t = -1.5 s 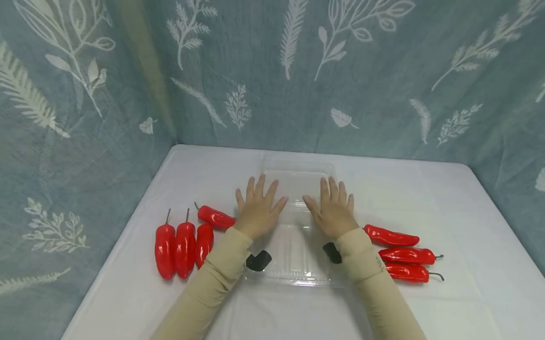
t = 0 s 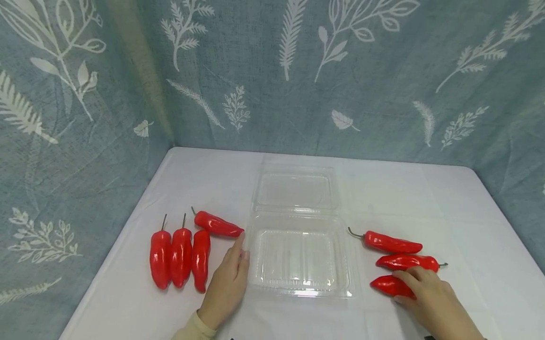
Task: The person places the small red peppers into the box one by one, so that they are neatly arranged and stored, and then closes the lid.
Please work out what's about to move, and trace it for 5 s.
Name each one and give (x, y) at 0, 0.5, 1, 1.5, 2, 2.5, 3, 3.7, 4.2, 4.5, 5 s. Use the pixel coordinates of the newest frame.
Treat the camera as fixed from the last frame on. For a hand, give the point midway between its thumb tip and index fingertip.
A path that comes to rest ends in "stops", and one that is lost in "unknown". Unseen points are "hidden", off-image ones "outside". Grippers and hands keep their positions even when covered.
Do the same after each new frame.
red pepper: (399, 287) (399, 287) (391, 261) (349, 237) (303, 226) (294, 231) (290, 236) (292, 238) stops
right hand: (377, 289) (378, 288) (374, 260) (332, 236) (290, 228) (284, 227) (282, 230) (283, 232) (286, 232) (295, 225) (349, 221)

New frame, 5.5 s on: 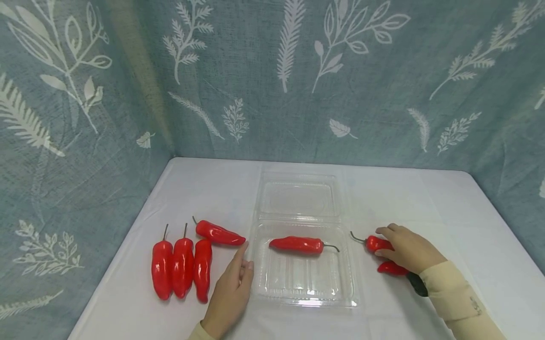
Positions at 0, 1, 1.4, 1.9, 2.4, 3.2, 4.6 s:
red pepper: (392, 248) (391, 248) (391, 240) (383, 230) (360, 228) (329, 242) (301, 264)
right hand: (362, 243) (359, 246) (360, 239) (355, 231) (331, 230) (304, 241) (280, 254)

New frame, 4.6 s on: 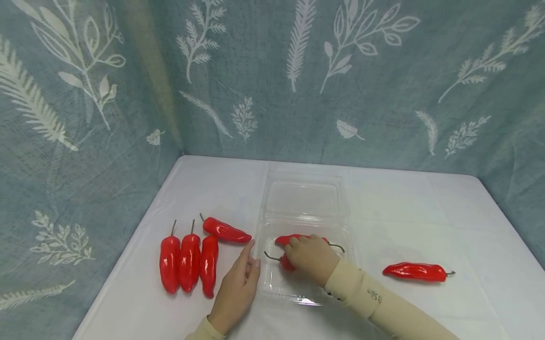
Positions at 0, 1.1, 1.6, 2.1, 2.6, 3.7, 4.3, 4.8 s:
red pepper: (416, 272) (416, 272) (416, 272) (416, 272) (414, 274) (396, 255) (330, 256) (308, 277)
right hand: (285, 252) (290, 252) (363, 241) (398, 268) (399, 272) (384, 259) (322, 258) (304, 278)

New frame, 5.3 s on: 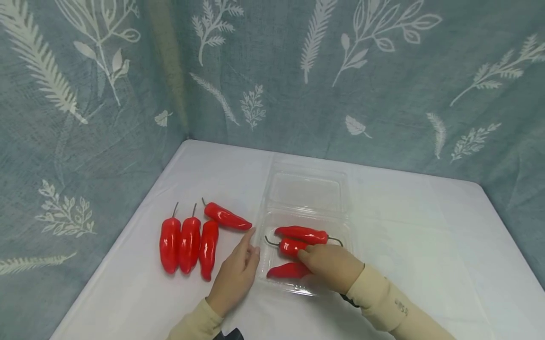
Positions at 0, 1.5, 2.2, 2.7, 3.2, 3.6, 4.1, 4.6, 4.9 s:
red pepper: (296, 271) (307, 274) stops
red pepper: (169, 245) (169, 245) (168, 244) (166, 245) (188, 216) (259, 210) (304, 223) stops
left hand: (249, 238) (249, 230) (164, 227) (161, 232) (185, 205) (263, 202) (302, 221) (302, 222) (290, 216)
right hand: (295, 268) (346, 236) stops

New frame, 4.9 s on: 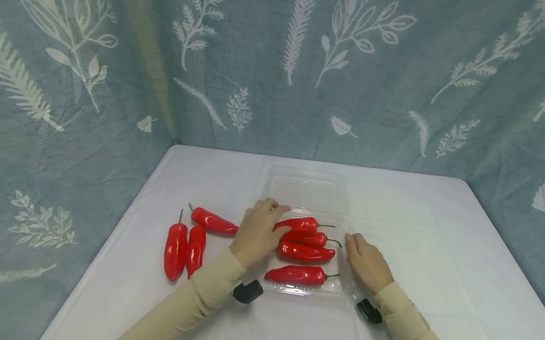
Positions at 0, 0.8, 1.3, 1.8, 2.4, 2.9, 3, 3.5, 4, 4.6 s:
red pepper: (175, 251) (176, 251) (166, 233) (202, 204) (280, 214) (302, 243) stops
left hand: (277, 218) (169, 244) (162, 228) (196, 199) (274, 213) (296, 241) (297, 242) (294, 242) (241, 219) (191, 229)

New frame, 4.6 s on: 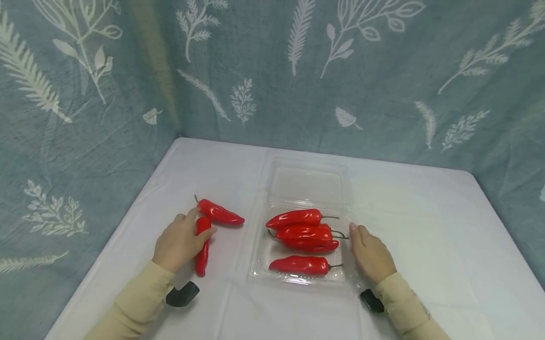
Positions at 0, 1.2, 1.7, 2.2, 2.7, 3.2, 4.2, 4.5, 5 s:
red pepper: (202, 246) (219, 211) (293, 227) (302, 258) (299, 254) (293, 252) stops
red pepper: (220, 214) (220, 214) (220, 214) (220, 214) (220, 214) (220, 214) (220, 215) (219, 213) (245, 208)
left hand: (197, 222) (225, 200) (300, 223) (313, 259) (313, 264) (291, 236) (209, 215) (209, 212) (235, 208)

